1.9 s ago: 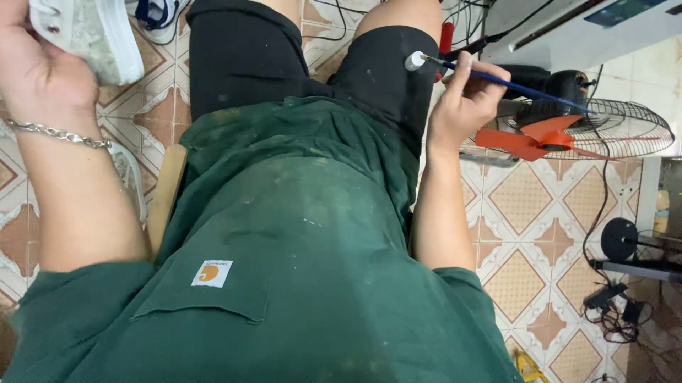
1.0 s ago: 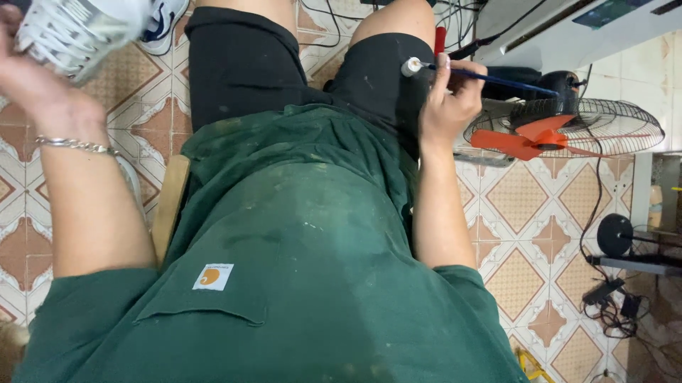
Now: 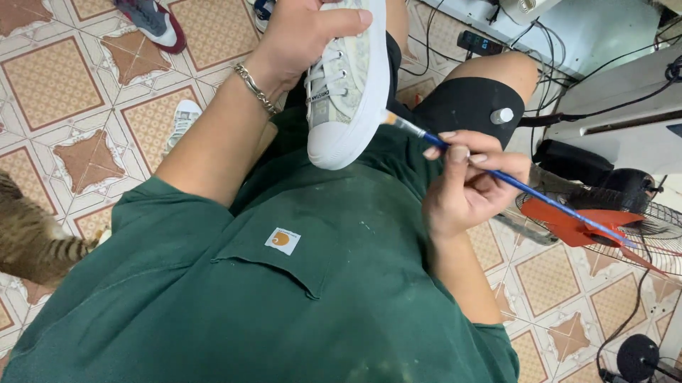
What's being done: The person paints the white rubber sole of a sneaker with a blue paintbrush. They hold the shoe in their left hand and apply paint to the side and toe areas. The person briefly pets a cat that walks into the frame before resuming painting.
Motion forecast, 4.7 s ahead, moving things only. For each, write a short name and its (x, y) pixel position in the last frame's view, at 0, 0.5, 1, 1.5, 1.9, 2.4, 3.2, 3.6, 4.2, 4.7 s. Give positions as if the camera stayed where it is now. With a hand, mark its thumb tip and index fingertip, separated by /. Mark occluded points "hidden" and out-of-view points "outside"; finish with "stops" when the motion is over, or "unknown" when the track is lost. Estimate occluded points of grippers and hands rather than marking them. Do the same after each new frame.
white patterned low-top sneaker: (350, 74) (346, 78) (349, 81) (347, 84) (345, 85) (348, 96) stops
blue paintbrush: (507, 179) (501, 211) (502, 210) (498, 218) (493, 213) (502, 206) (492, 228) (477, 246) (493, 226) (501, 215)
left hand: (367, 21)/(360, 11) (366, 28)/(361, 13) (370, 38)/(341, 22) (370, 41)/(325, 23) (371, 48)/(325, 27) (379, 69)/(334, 41) (380, 81)/(333, 48) (380, 79)/(334, 44) (380, 81)/(332, 47) (382, 83)/(332, 50)
right hand: (459, 150)/(478, 166) (432, 172)/(453, 188) (431, 172)/(450, 186) (432, 171)/(447, 185) (423, 180)/(442, 193) (434, 166)/(450, 182) (418, 190)/(432, 204) (412, 208)/(426, 216) (428, 175)/(442, 191) (436, 167)/(452, 183)

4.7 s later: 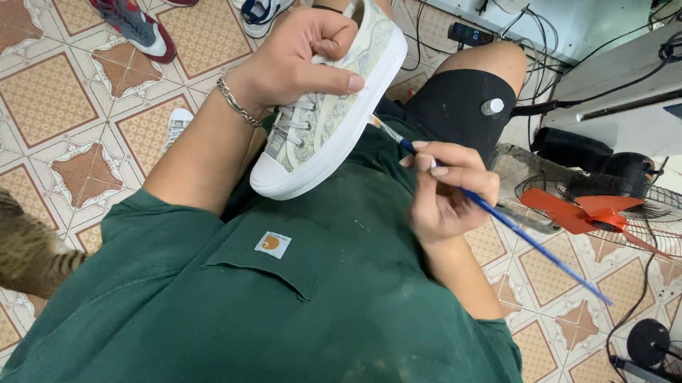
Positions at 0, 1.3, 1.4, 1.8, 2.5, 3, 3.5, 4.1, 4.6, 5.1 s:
white patterned low-top sneaker: (332, 100) (321, 76) (320, 66) (329, 56) (341, 82) (348, 83) (348, 90) (343, 92) stops
blue paintbrush: (490, 210) (603, 178) (614, 176) (589, 143) (582, 145) (541, 191) (521, 213) (528, 212) (510, 217) (499, 228)
left hand: (366, 83)/(313, 52) (327, 11)/outside (322, 21)/outside (337, 66)/(322, 47) (357, 75)/(337, 46) (362, 68)/(345, 47) (360, 72)/(341, 49) (358, 73)/(341, 50) (361, 73)/(344, 59) (363, 77)/(344, 57)
right hand: (424, 164)/(440, 180) (577, 137)/(580, 157) (587, 135)/(589, 148) (547, 112)/(550, 122) (544, 111)/(545, 122) (498, 163)/(516, 180) (465, 181)/(484, 196) (475, 178)/(490, 197) (453, 184)/(473, 202) (443, 196)/(459, 209)

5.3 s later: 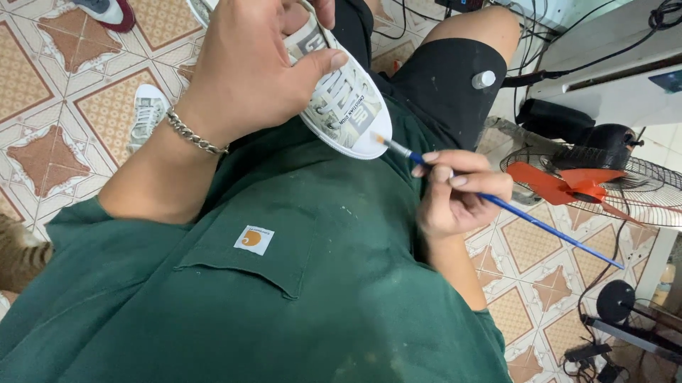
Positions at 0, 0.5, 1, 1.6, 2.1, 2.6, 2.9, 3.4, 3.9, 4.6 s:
blue paintbrush: (499, 202) (490, 212) (503, 202) (505, 185) (504, 190) (507, 175) (505, 173) (502, 191) (510, 179) (502, 183)
left hand: (343, 52)/(323, 27) (342, 57)/(318, 33) (342, 69)/(318, 41) (341, 72)/(319, 47) (340, 71)/(313, 48) (340, 71)/(313, 52) (341, 71)/(315, 55) (335, 68)/(308, 47) (326, 62)/(296, 41) (324, 60)/(293, 41)
right hand: (440, 168)/(457, 186) (430, 176)/(447, 190) (448, 167)/(464, 186) (456, 154)/(472, 173) (455, 160)/(471, 177) (462, 146)/(479, 165) (462, 143)/(477, 163) (452, 159)/(469, 175) (464, 147)/(480, 167) (460, 149)/(476, 166)

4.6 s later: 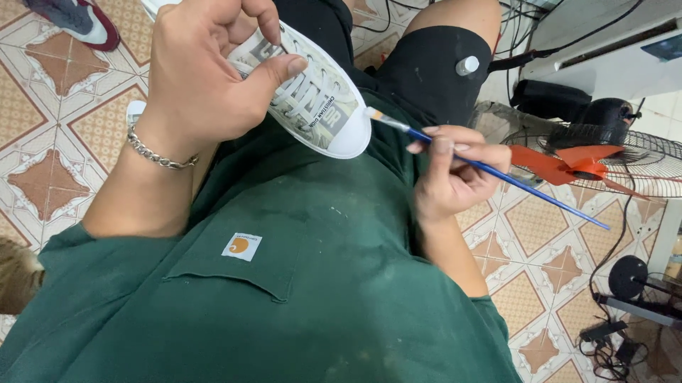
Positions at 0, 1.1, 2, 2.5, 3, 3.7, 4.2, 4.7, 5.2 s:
white patterned low-top sneaker: (281, 68) (270, 60) (270, 57) (268, 54) (274, 56) (273, 59) (270, 64) (267, 71) outside
blue paintbrush: (488, 169) (485, 178) (441, 212) (473, 203) (469, 196) (482, 177) (483, 181) (516, 154) (566, 98)
left hand: (299, 61)/(263, 45) (285, 35)/(248, 27) (286, 32)/(247, 20) (283, 30)/(241, 16) (286, 47)/(250, 41) (292, 55)/(255, 56) (291, 58)/(251, 60) (266, 55)/(239, 32) outside
right hand: (444, 139)/(462, 154) (431, 147)/(450, 161) (390, 174)/(403, 189) (424, 161)/(438, 180) (413, 160)/(429, 178) (427, 146)/(445, 163) (421, 157)/(439, 172) (483, 118)/(498, 141) (525, 70)/(532, 79)

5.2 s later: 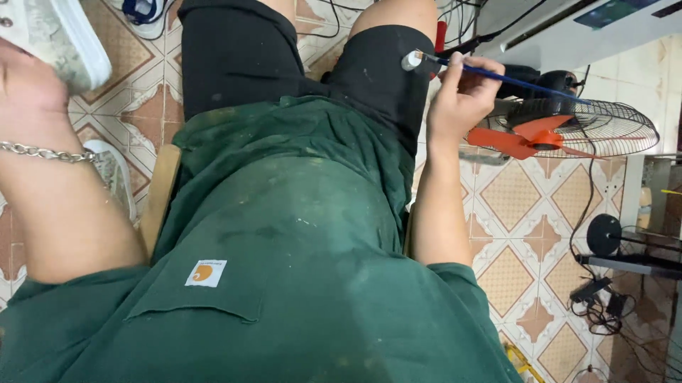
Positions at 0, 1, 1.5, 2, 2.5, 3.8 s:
white patterned low-top sneaker: (53, 37) hidden hidden (212, 71) (263, 93) (264, 105)
blue paintbrush: (503, 79) (508, 87) (490, 94) (471, 123) (412, 182) (396, 228)
right hand: (462, 57)/(469, 65) (471, 61)/(476, 70) (485, 71)/(485, 79) (448, 103)/(467, 118) (364, 171)/(386, 174) (347, 197)/(357, 199)

